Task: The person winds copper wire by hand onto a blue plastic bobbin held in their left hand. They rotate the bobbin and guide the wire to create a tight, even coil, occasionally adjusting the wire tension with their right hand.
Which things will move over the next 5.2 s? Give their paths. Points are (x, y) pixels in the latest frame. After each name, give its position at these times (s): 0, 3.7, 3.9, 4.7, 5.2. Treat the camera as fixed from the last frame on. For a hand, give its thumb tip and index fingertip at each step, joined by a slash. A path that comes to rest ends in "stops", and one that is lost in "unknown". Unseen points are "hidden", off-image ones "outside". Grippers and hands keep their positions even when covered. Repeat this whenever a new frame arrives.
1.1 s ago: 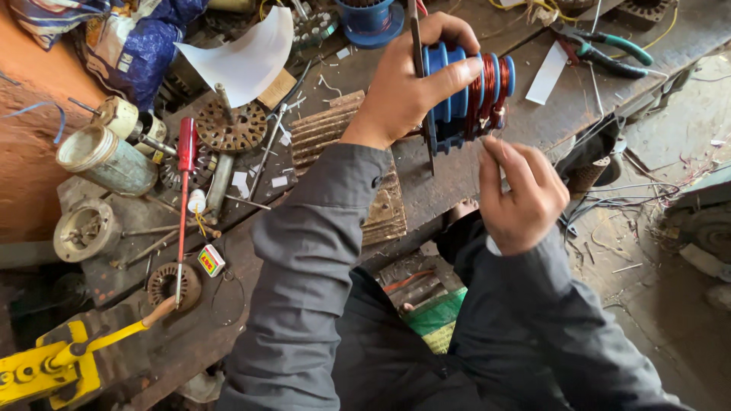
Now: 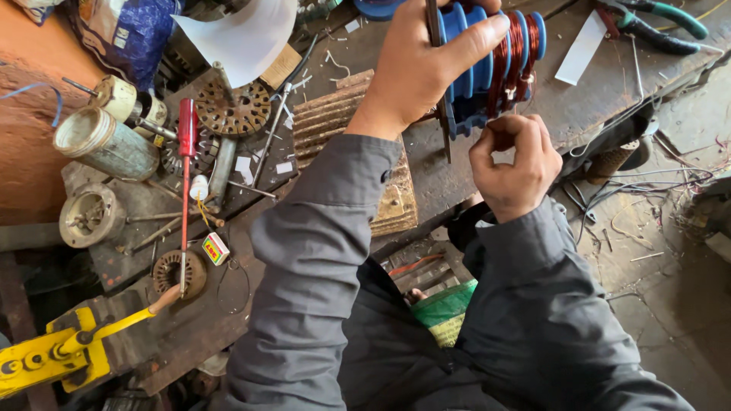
thin copper wire strand: (489, 126) (485, 117) (486, 118) (480, 124) (473, 123)
left hand: (498, 30)/(487, 16) (480, 28)/(479, 13) (479, 29)/(475, 17) unknown
right hand: (490, 129)/(497, 126) (483, 122)/(482, 115) (484, 121)/(479, 116) (474, 139)/(476, 120) (472, 164)/(474, 122)

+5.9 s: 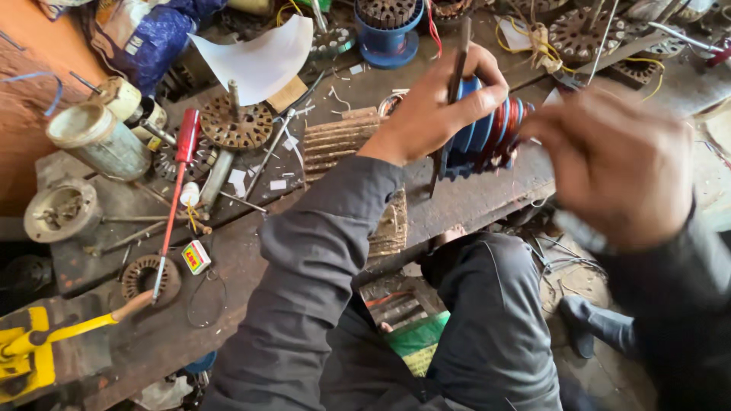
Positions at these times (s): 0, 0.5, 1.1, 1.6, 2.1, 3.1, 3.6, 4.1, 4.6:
thin copper wire strand: (512, 139) (502, 180) (496, 205) (475, 203) (485, 161) (542, 203) (522, 198) hidden hidden
left hand: (499, 99)/(492, 90) (504, 95)/(494, 76) (503, 107)/(514, 103) (488, 65)/(483, 38) (496, 55)/(487, 40) (515, 83)/(508, 44) (514, 86)/(504, 50) (511, 80)/(498, 40) (519, 94)/(506, 52)
right hand: (538, 125)/(538, 125) (513, 73)/(505, 73) (505, 139)/(495, 131) (504, 126)/(490, 126) (482, 167)/(481, 172) (505, 142)/(501, 128) (555, 157)/(551, 152) (482, 199)/(478, 200) (555, 72)/(551, 64)

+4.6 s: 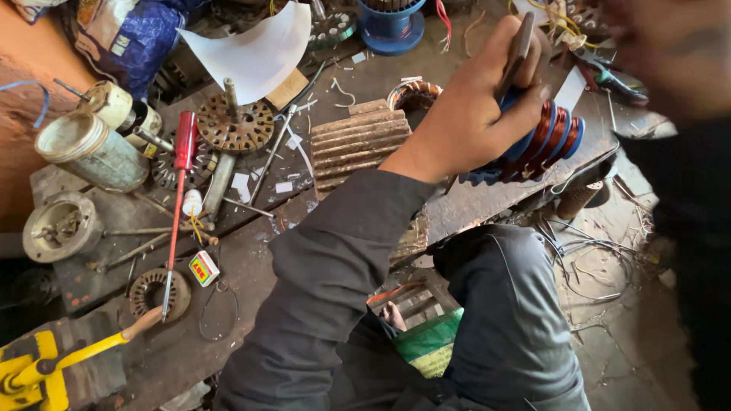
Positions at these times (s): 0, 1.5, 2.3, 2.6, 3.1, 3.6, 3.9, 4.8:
thin copper wire strand: hidden (482, 208) (491, 171) (486, 189) (497, 198) hidden hidden hidden
left hand: (539, 97)/(525, 52) (549, 72)/(525, 54) (523, 63)/(517, 67) (522, 61)/(514, 65) (526, 65)/(511, 70) (527, 63)/(526, 42) (534, 65)/(531, 21) (544, 77)/(538, 68)
right hand: (571, 67)/(566, 57) (480, 294)/(476, 282) (498, 190)/(496, 172) (484, 214)/(488, 198) (500, 234)/(506, 218) (545, 163)/(586, 161) (565, 155)/(568, 125) (574, 110)/(560, 104)

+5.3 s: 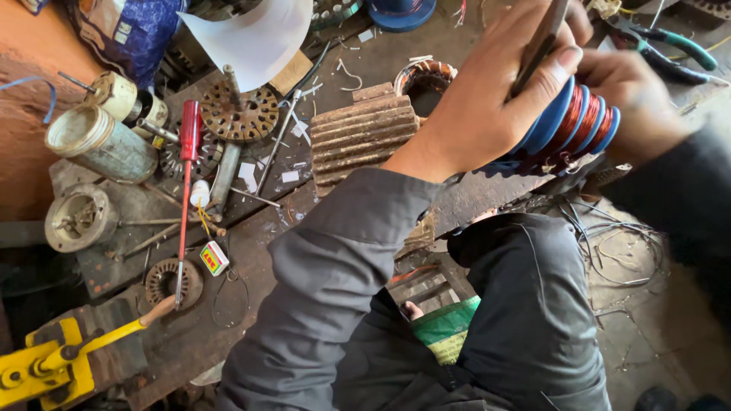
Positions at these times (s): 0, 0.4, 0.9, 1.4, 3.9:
thin copper wire strand: hidden hidden (497, 171) hidden (514, 171)
left hand: (571, 53)/(561, 39) (540, 38)/(536, 46) (530, 30)/(525, 31) (534, 37)/(525, 13) unknown
right hand: (559, 84)/(546, 71) (542, 109)/(527, 120) (500, 183)/(499, 192) (548, 168)/(544, 157) (522, 214)/(523, 197)

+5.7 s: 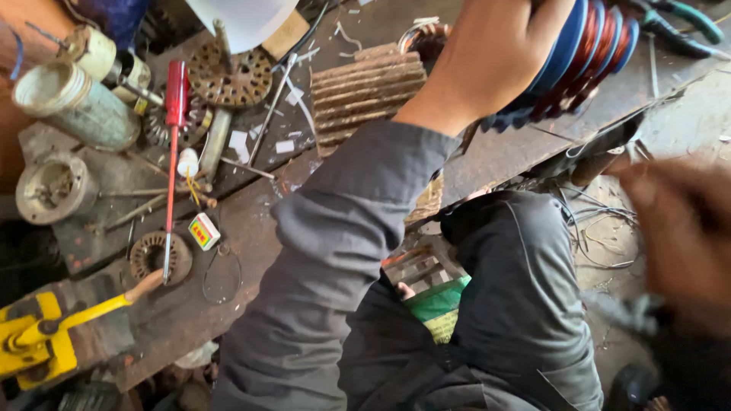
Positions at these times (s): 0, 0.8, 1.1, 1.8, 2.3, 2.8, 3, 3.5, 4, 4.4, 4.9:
thin copper wire strand: (565, 139) hidden hidden (537, 169) (520, 161) (509, 156) (505, 154) (517, 161) (531, 170) (547, 180) (533, 163)
left hand: outside outside outside outside (578, 7)/(569, 9) outside outside (566, 7)/outside outside outside (594, 36)/(589, 15)
right hand: (636, 187)/(616, 171) (530, 106)/(534, 76) (541, 86)/(528, 99) (576, 209)/(572, 198) (561, 40)/(559, 39) (517, 136)/(516, 139) (502, 167)/(490, 170) (650, 38)/(638, 41) (510, 145)/(506, 142) (568, 231)/(566, 214) (569, 58)/(561, 57)

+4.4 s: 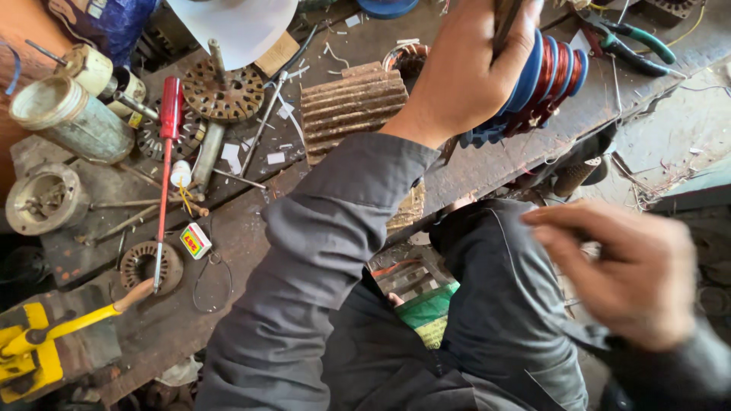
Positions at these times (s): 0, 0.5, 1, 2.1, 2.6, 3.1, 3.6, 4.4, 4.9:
thin copper wire strand: (520, 183) (510, 169) (505, 161) (550, 133) (524, 178) (498, 192) (556, 155) (530, 186) (507, 225)
left hand: (531, 13)/outside (551, 54)/(545, 36) (551, 61)/(533, 45) (549, 45)/(543, 34) (544, 46)/(537, 31) (551, 42)/(541, 27) (557, 48)/(546, 29) (546, 59)/(542, 42) (545, 59)/(541, 42)
right hand: (541, 229)/(539, 213) (537, 73)/(530, 73) (514, 115)/(503, 115) (526, 160)/(543, 156) (536, 196)/(538, 189) (501, 220)/(508, 210) (623, 187)/(624, 186) (580, 120)/(580, 113) (541, 156)/(542, 143)

